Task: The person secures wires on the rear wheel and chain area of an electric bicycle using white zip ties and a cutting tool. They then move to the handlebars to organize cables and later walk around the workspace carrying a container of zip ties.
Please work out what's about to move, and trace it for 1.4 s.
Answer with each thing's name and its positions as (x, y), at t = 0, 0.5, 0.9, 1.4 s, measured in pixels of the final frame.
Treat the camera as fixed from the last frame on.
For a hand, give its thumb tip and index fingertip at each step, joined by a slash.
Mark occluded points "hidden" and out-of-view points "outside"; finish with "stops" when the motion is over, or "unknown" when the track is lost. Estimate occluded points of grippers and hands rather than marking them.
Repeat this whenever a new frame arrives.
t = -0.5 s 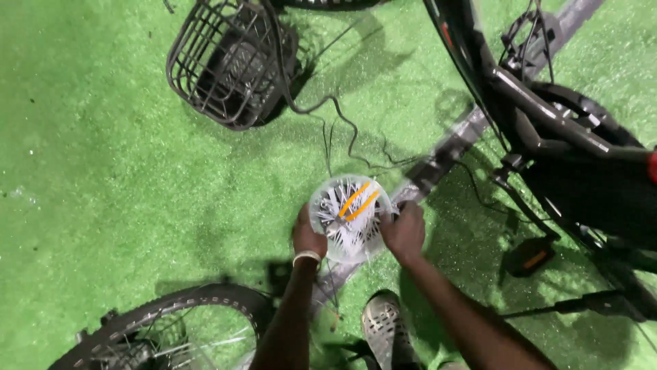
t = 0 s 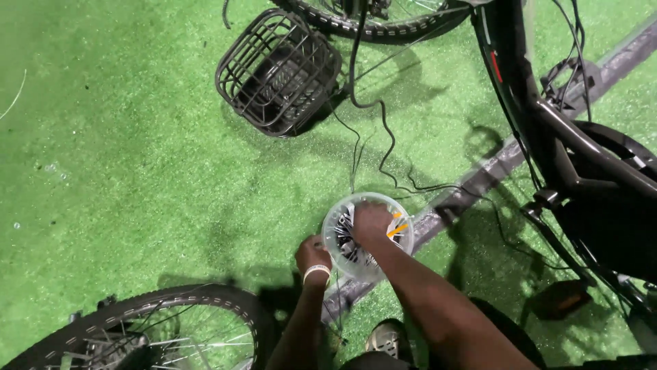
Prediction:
clear round plastic container of white zip ties: (368, 236) (359, 218) (360, 220) (343, 209)
left hand: (325, 252)/(324, 241) (320, 234)/(319, 240) (322, 233)/(317, 224) (318, 237)/(305, 218)
right hand: (361, 225)/(367, 219) (349, 203)/(356, 198) (356, 209)/(356, 193) (349, 205)/(344, 201)

